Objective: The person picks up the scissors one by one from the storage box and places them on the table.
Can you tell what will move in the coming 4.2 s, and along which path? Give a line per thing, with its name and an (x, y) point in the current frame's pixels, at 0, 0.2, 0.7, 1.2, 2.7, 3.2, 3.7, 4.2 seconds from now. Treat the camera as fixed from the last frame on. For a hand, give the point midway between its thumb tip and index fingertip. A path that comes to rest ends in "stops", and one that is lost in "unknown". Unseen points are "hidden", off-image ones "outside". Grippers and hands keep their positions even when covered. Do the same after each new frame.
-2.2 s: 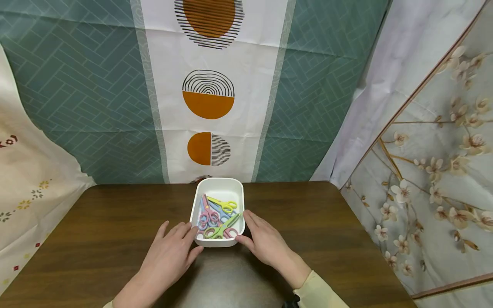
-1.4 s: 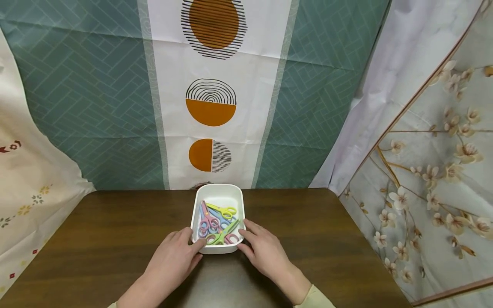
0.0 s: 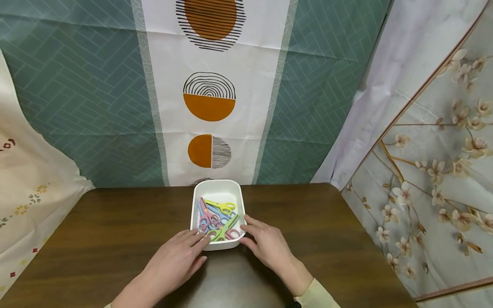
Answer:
green scissors: (224, 229) (224, 229) (224, 229) (224, 229) (224, 229) (214, 238) stops
left hand: (205, 250) (203, 249) (197, 245) (196, 246) stops
right hand: (237, 234) (237, 236) (237, 237) (235, 239) (213, 239) (213, 240) stops

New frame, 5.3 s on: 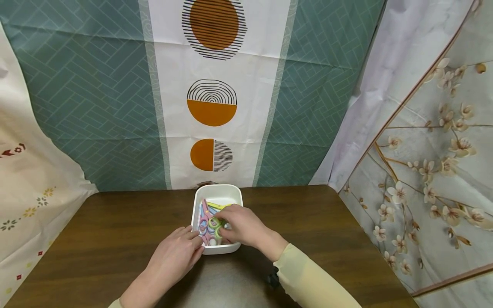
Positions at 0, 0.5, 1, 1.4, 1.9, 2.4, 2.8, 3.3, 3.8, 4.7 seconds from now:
green scissors: (220, 226) (243, 220) (272, 223) (279, 227) (281, 221) (282, 221) (290, 219) (306, 212) (314, 209) (325, 205)
right hand: (214, 226) (237, 218) (267, 223) (276, 227) (278, 228) (277, 238) (284, 234) (300, 226) (308, 220) (321, 217)

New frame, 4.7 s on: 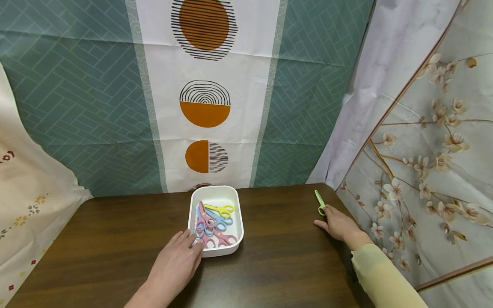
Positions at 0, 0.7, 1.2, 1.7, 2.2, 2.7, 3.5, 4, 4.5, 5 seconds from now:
right hand: (318, 216) (322, 216) (321, 215) (321, 216) (320, 212) (306, 211) (266, 216) (247, 217) (234, 218) (218, 221)

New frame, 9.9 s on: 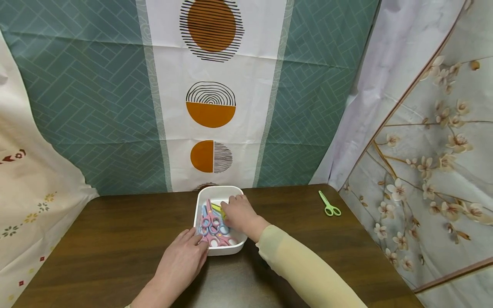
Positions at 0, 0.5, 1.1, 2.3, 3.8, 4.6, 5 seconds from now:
yellow scissors: (221, 210) (223, 209) (230, 205) (258, 210) (275, 232) stops
right hand: (221, 214) (226, 216) (232, 213) (260, 218) (276, 239) stops

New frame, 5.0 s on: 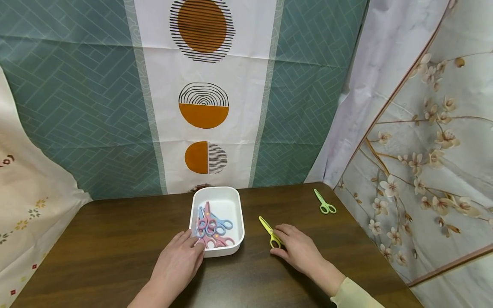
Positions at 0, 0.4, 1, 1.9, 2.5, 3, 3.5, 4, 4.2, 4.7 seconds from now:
yellow scissors: (272, 233) (270, 230) (272, 230) (288, 217) (298, 209) (303, 205) stops
right hand: (270, 242) (268, 248) (271, 252) (284, 234) (292, 225) (296, 220) (298, 216) stops

